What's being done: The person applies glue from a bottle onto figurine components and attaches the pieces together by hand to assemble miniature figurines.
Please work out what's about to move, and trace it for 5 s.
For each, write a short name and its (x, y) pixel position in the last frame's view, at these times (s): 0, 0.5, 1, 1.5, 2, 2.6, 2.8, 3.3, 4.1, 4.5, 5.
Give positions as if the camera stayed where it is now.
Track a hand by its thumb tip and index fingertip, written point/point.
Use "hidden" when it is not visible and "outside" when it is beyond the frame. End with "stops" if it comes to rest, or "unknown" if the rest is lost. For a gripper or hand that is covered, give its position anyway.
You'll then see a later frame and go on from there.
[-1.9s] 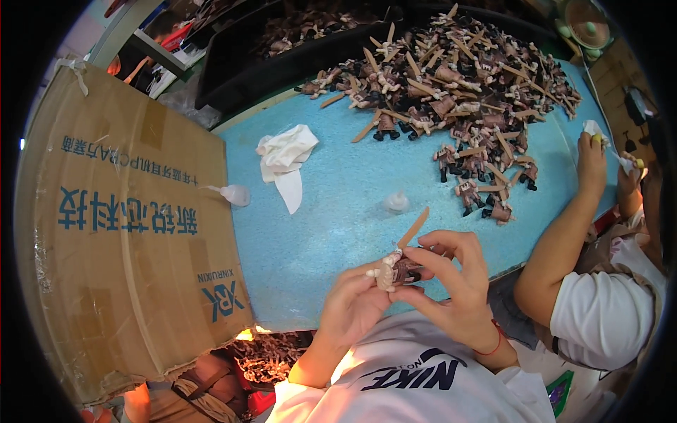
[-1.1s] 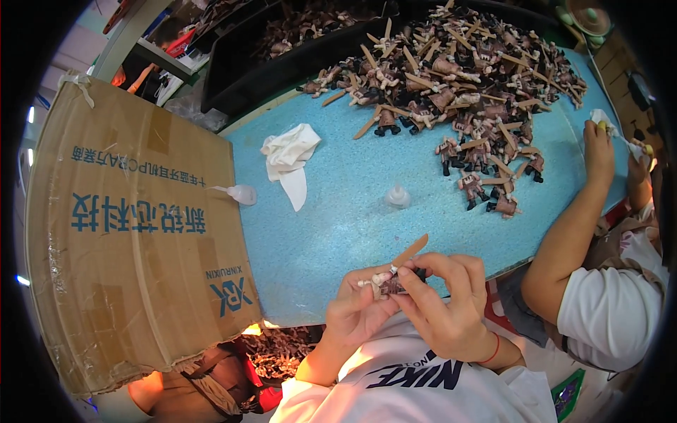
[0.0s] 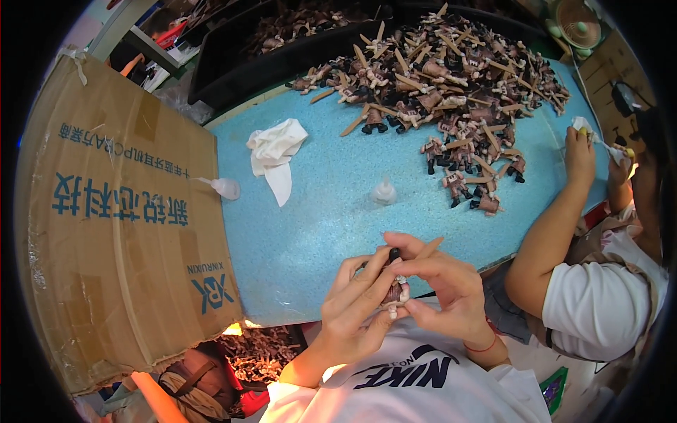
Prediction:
brown figurine with sword: (394, 291) (406, 286) (417, 276) (417, 276) (407, 274) (398, 273) (395, 276) (394, 281) (400, 282) (404, 282) (407, 287)
left hand: (396, 303)/(394, 263) (406, 301)/(400, 258) (420, 296)/(405, 250) (412, 301)/(416, 254) (405, 300)/(412, 257) (396, 286)/(404, 253) (396, 289)/(402, 254) (399, 295)/(407, 260) (404, 298)/(413, 261) (408, 298)/(415, 262) (409, 302)/(416, 263)
right hand: (405, 306)/(397, 267) (412, 304)/(395, 267) (429, 278)/(406, 242) (428, 286)/(418, 239) (420, 289)/(410, 234) (410, 284)/(402, 232) (411, 287)/(403, 235) (415, 293)/(407, 240) (418, 295)/(414, 241) (421, 298)/(416, 243) (425, 302)/(415, 246)

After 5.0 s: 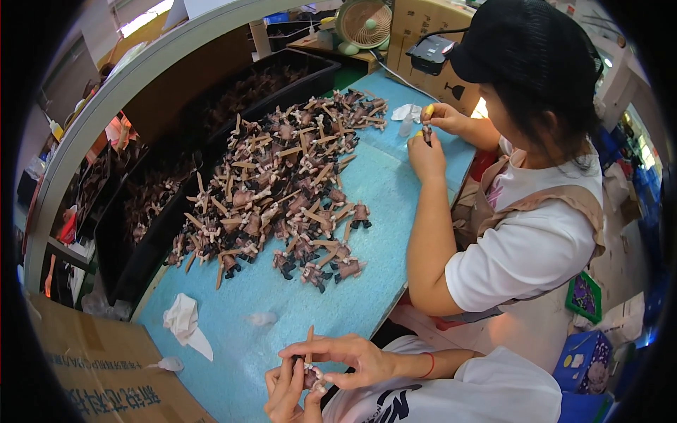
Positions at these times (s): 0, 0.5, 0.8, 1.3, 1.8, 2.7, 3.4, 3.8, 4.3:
brown figurine with sword: (311, 376) (316, 370) (304, 370) (296, 368) (300, 364) (302, 366) (186, 247) (154, 192) hidden
left hand: (317, 386)/(297, 361) (330, 384)/(307, 356) (316, 381)/(292, 352) (264, 386)/(288, 359) (264, 370)/(287, 350) (262, 376)/(307, 359) (276, 381)/(312, 378) (288, 383)/(317, 378) (289, 384)/(310, 379)
right hand: (330, 379)/(291, 349) (334, 374)/(294, 344) (314, 375)/(284, 318) (312, 379)/(281, 321) (315, 379)/(284, 313) (310, 378)/(304, 358) (202, 255)/(222, 249) (155, 164)/(157, 134) (226, 250)/(221, 239)

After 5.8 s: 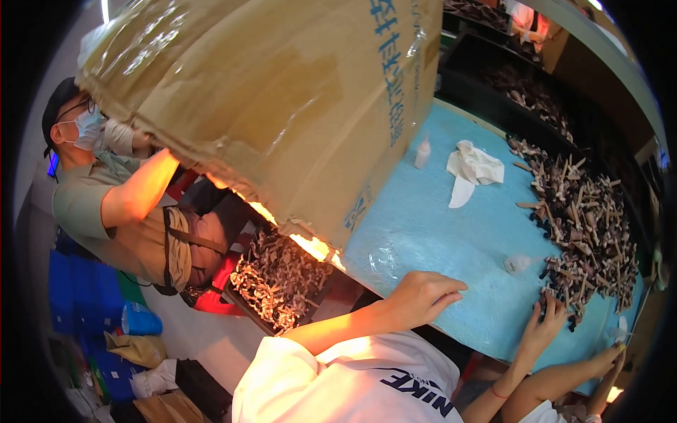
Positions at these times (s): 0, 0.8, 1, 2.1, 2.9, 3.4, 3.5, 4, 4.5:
brown figurine with sword, second: hidden hidden hidden hidden (542, 300) (514, 311) (509, 312) (475, 292) (472, 288)
translucent glue bottle: (517, 264) (517, 264) (517, 264) (517, 264) (517, 264) (517, 264) (517, 264) (517, 264) (531, 294)
left hand: (456, 299)/(460, 290) (314, 223)/(312, 219) (315, 201)/(315, 191) (362, 280)/(366, 279) (458, 285)/(465, 282) (489, 322)/(497, 302) (490, 320)/(497, 304) (461, 294)/(470, 287) (461, 293)/(467, 284)
right hand: (540, 308)/(549, 296) (498, 303)/(495, 293) (493, 300)/(488, 289) (479, 308)/(477, 297) (524, 312)/(541, 298) (497, 326)/(525, 309) (492, 329)/(521, 312) (511, 284)/(536, 264) (521, 299)/(529, 287)

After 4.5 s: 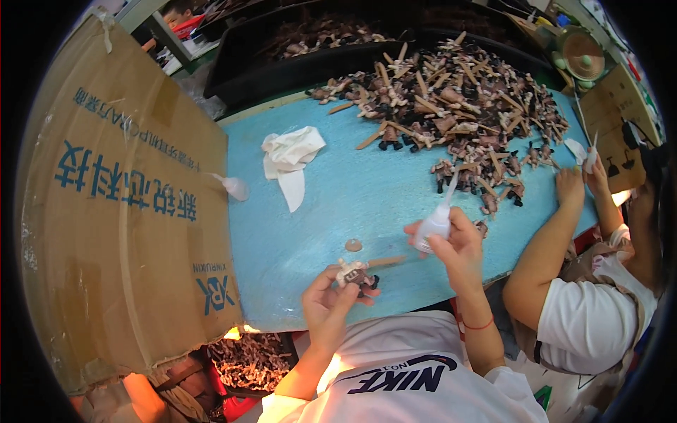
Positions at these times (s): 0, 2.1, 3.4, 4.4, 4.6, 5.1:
translucent glue bottle: (434, 227) (443, 323) (443, 326) (449, 325) (451, 325) (455, 322)
left hand: (354, 287)/(357, 271) (358, 287)/(351, 272) (363, 289)/(355, 273) (370, 293)/(357, 279) stops
right hand: (426, 239)/(428, 219) (424, 336)/(446, 311) (428, 346)/(450, 314) (432, 343)/(452, 314) (435, 343)/(455, 314) (438, 342)/(457, 311)

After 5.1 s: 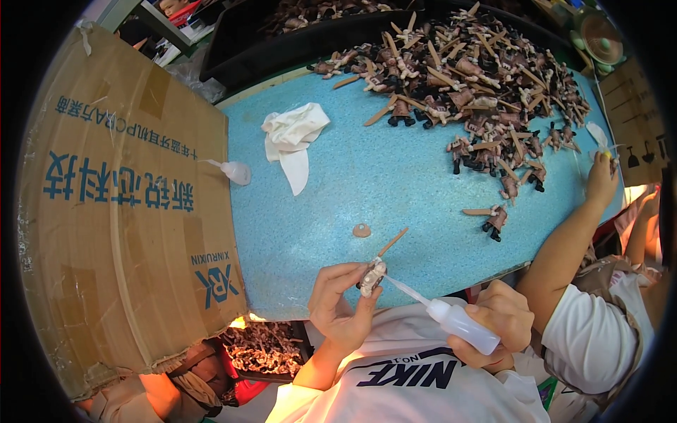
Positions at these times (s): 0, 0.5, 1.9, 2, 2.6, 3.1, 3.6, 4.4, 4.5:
brown figurine with sword, second: (371, 277) (372, 275) (374, 276) (367, 275) (326, 265) (293, 264) (291, 268) (334, 264) (347, 264)
translucent glue bottle: (463, 326) (464, 333) (459, 330) (455, 331) (457, 239) (442, 223) (390, 166) stops
small tan disc piece: (362, 231) (362, 231) (362, 231) (362, 231) (362, 231) (362, 231) (362, 231) (401, 253) (393, 276)
right hand: (445, 344)/(467, 313) (444, 349)/(470, 319) (441, 347)/(464, 316) (438, 350)/(462, 319) (457, 248)/(455, 234) (443, 228)/(443, 207) (391, 182)/(393, 144) (407, 253)/(395, 243) (403, 273)/(392, 260)

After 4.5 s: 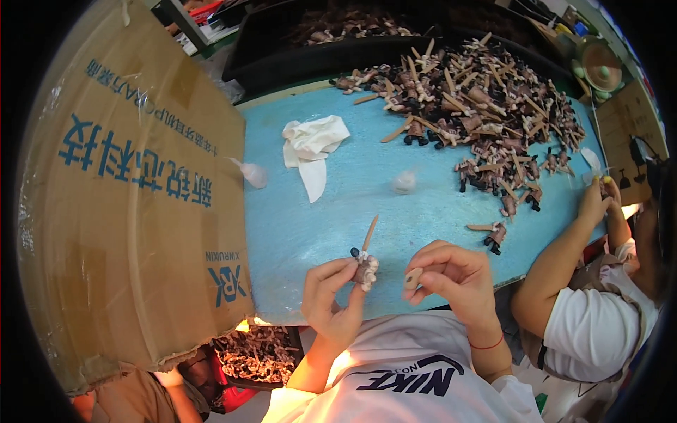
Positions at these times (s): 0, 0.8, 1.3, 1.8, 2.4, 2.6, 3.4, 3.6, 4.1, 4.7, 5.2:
brown figurine with sword, second: (364, 270) (394, 273) (394, 272) (395, 270) (402, 274) (403, 271) (404, 272) (398, 270) (407, 277) (411, 282) (419, 289)
small tan disc piece: (413, 279) (412, 279) (409, 278) (406, 283) (412, 290) (413, 287) (415, 288) (400, 282) (394, 276) (399, 283) (420, 300)
left hand: (360, 281)/(352, 268) (381, 282)/(383, 270) (380, 282)/(384, 267) (391, 290)/(392, 262) (402, 293)/(402, 266) (401, 291)/(403, 265) (401, 292)/(395, 248) (392, 285)/(388, 241) (365, 279)/(408, 263) (377, 276)/(415, 280) (428, 312)/(421, 263)
right hand: (422, 277)/(412, 265) (417, 280)/(418, 272) (415, 279)/(416, 273) (413, 284)/(412, 267) (417, 289)/(421, 262) (415, 287)/(421, 259) (418, 287)/(418, 262) (425, 286)/(423, 258) (411, 296)/(420, 261) (415, 298)/(423, 271) (437, 305)/(455, 254)

